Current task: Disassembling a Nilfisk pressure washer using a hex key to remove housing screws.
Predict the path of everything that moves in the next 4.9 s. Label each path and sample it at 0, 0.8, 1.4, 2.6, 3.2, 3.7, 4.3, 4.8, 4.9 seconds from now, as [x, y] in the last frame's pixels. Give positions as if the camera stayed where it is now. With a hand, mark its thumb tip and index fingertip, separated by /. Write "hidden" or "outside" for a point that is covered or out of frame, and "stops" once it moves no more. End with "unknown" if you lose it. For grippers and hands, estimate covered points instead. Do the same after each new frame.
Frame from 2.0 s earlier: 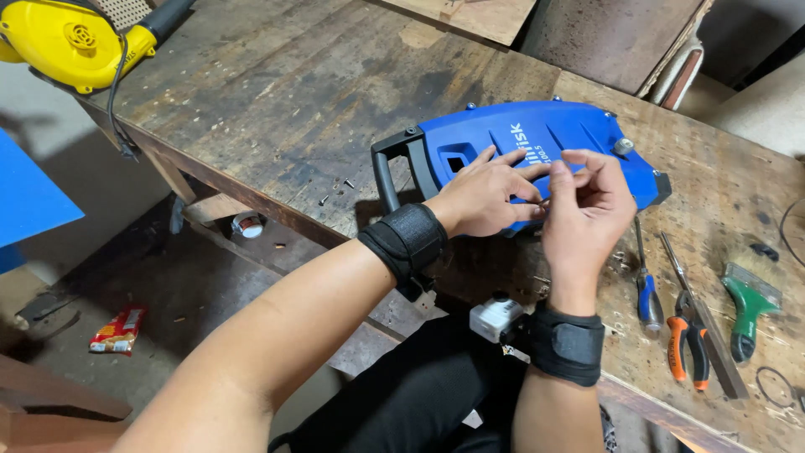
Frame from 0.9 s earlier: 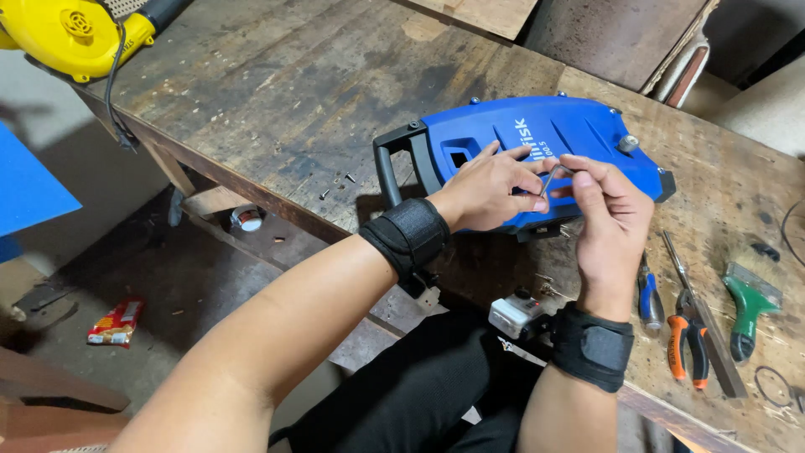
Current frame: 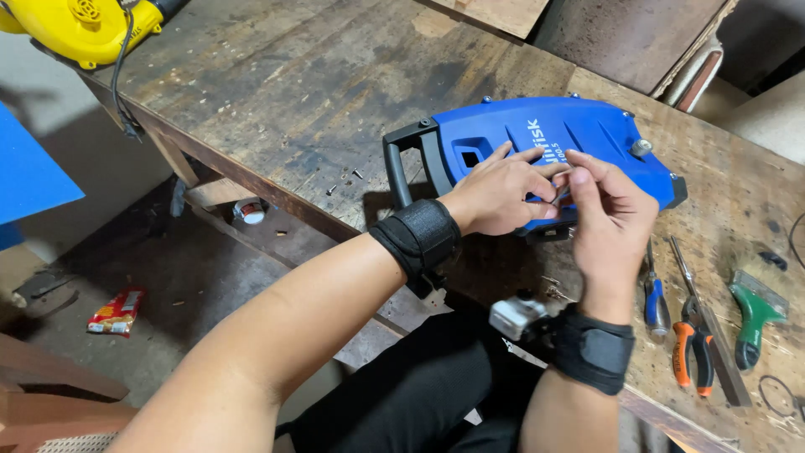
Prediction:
right hand: [580, 169]/[578, 156] [581, 162]/[596, 185] [582, 187]/[571, 176] [576, 170]/[581, 178] [587, 186]/[569, 173] [568, 163]/[575, 193] [570, 166]/[572, 151] [565, 164]/[558, 150] [565, 162]/[556, 153]

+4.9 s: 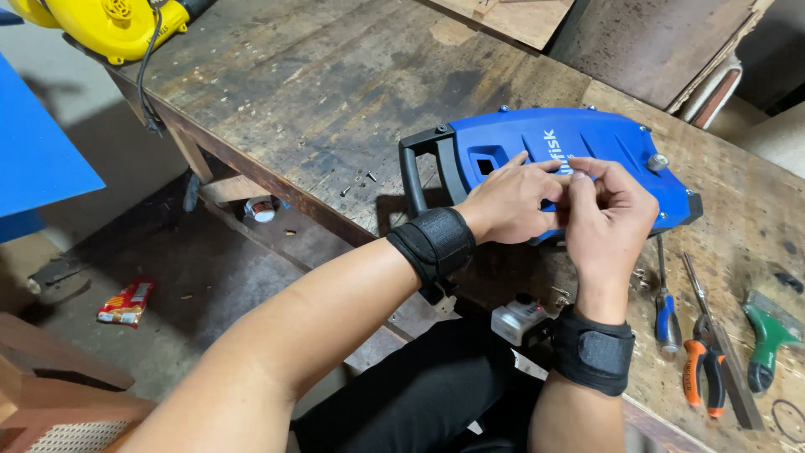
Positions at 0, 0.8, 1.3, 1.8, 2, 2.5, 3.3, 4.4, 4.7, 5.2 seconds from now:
small metal hex key: [566, 191] [578, 205] [577, 195] [582, 202] [572, 207] [579, 209] [576, 204] [580, 205] [584, 204] [586, 201]
left hand: [564, 222]/[563, 213] [562, 228]/[558, 224] [560, 222]/[551, 217] stops
right hand: [583, 174]/[575, 165] [592, 191]/[598, 193] [602, 186]/[594, 177] [592, 198]/[584, 189] [577, 188]/[591, 196] [598, 185]/[601, 175] [593, 188]/[587, 170] [585, 194]/[589, 215] [581, 190]/[588, 217] [583, 186]/[598, 226]

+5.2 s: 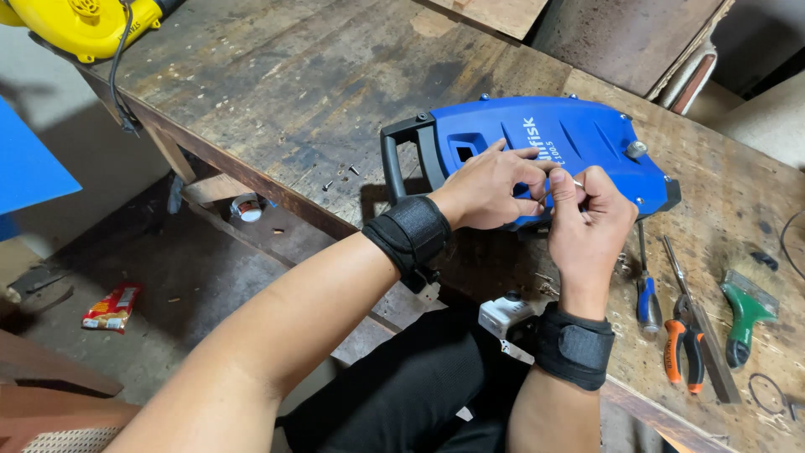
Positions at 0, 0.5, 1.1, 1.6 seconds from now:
blue Nilfisk pressure washer: [540, 159] [540, 159] [556, 168] [547, 180]
small metal hex key: [562, 185] [595, 192] [591, 219] [617, 224]
left hand: [541, 214]/[527, 208] [539, 212]/[542, 185] [461, 166]/[456, 121] [400, 181]/[411, 157]
right hand: [559, 169]/[575, 209] [628, 171]/[605, 208] [610, 195]/[592, 216] [646, 208]/[625, 234]

